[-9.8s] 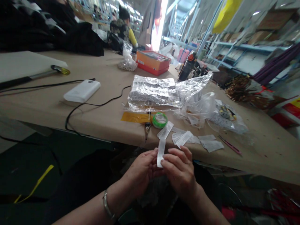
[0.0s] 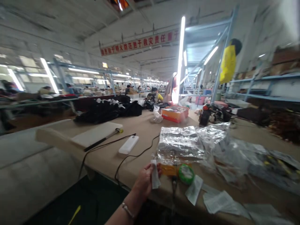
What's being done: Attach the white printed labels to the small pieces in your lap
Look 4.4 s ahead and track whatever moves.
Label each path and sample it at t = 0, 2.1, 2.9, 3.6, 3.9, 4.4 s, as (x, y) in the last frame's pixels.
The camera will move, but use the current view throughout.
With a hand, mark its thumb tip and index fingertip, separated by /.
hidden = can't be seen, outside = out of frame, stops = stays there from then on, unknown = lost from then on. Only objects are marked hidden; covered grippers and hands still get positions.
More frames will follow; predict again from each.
white printed label: (155, 174) (144, 180) outside outside outside outside
left hand: (155, 164)/(157, 163) (140, 172)/(149, 170) outside outside outside outside

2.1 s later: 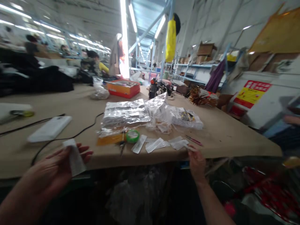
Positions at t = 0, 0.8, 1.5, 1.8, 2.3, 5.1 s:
white printed label: (75, 157) (108, 224) (110, 207) (119, 213) (123, 223) (127, 187)
left hand: (66, 152)/(81, 145) (117, 200)/(120, 196) (117, 188)/(123, 186) (126, 191)/(132, 198) (134, 199)/(136, 213) (133, 189)/(134, 192)
right hand: (191, 152)/(188, 148) (119, 220)/outside (122, 211)/(116, 202) (126, 202)/(120, 189) (128, 207)/(121, 199) (128, 189)/(129, 193)

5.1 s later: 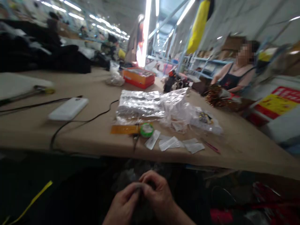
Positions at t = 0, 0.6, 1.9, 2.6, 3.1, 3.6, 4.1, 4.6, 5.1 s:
white printed label: (140, 187) (129, 172) (131, 161) hidden hidden hidden hidden hidden hidden
left hand: (148, 191)/(148, 194) (128, 166)/(131, 169) (129, 157)/(132, 161) (124, 173)/(129, 168) (132, 181)/(137, 184) (148, 179)/(150, 185) (157, 166)/(158, 168) (156, 160)/(156, 157) (155, 159)/(153, 153)
right hand: (141, 189)/(141, 194) (133, 166)/(133, 169) (135, 156)/(134, 158) (146, 138)/(144, 132) (152, 154)/(150, 146) (157, 151)/(152, 152) (157, 150)/(152, 150) (155, 149)/(155, 152) (160, 145)/(157, 144)

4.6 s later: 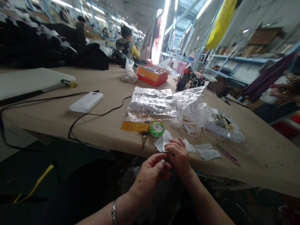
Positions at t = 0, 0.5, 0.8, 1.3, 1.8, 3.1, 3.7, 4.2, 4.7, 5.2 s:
white printed label: (165, 143) (168, 141) (173, 154) (162, 184) (162, 185) (162, 185) (163, 190) (159, 187) (158, 189) (158, 202)
left hand: (166, 162)/(167, 158) (165, 160)/(164, 153) (167, 160)/(171, 161) (168, 171)/(169, 171) (168, 174)/(169, 176) (169, 174)/(170, 174) (169, 178)/(169, 179) (163, 177)/(162, 176) (164, 178)/(165, 178) (165, 186)/(169, 195)
right hand: (166, 149)/(165, 152) (172, 146)/(169, 144) (178, 163)/(175, 162) (181, 155)/(180, 145) (186, 156)/(182, 153) (192, 175)/(193, 162) (219, 168)/(215, 163) (163, 197)/(157, 197) (162, 199)/(155, 196) (165, 196)/(158, 176)

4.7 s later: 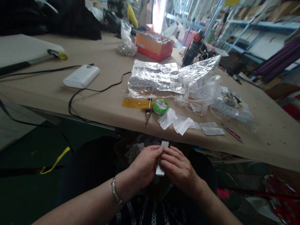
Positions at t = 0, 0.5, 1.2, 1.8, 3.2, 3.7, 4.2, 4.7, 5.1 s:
white printed label: (162, 159) (162, 169) (157, 165) (146, 160) (143, 135) (143, 137) hidden hidden hidden
white printed label: hidden hidden hidden hidden hidden hidden hidden (167, 122) (162, 145)
left hand: (167, 150)/(168, 150) (168, 157)/(172, 164) (164, 154)/(166, 161) (154, 148)/(157, 155) (142, 129)/(145, 133) (141, 132)/(144, 135) (138, 141)/(142, 141) (159, 146)/(160, 151) (168, 138)/(170, 139)
right hand: (166, 167)/(158, 164) (168, 165)/(161, 149) (163, 158)/(161, 146) (154, 146)/(155, 148) (147, 130)/(147, 132) (147, 135)/(147, 133) (167, 128)/(163, 123) (169, 128)/(166, 126) (166, 155)/(162, 150)

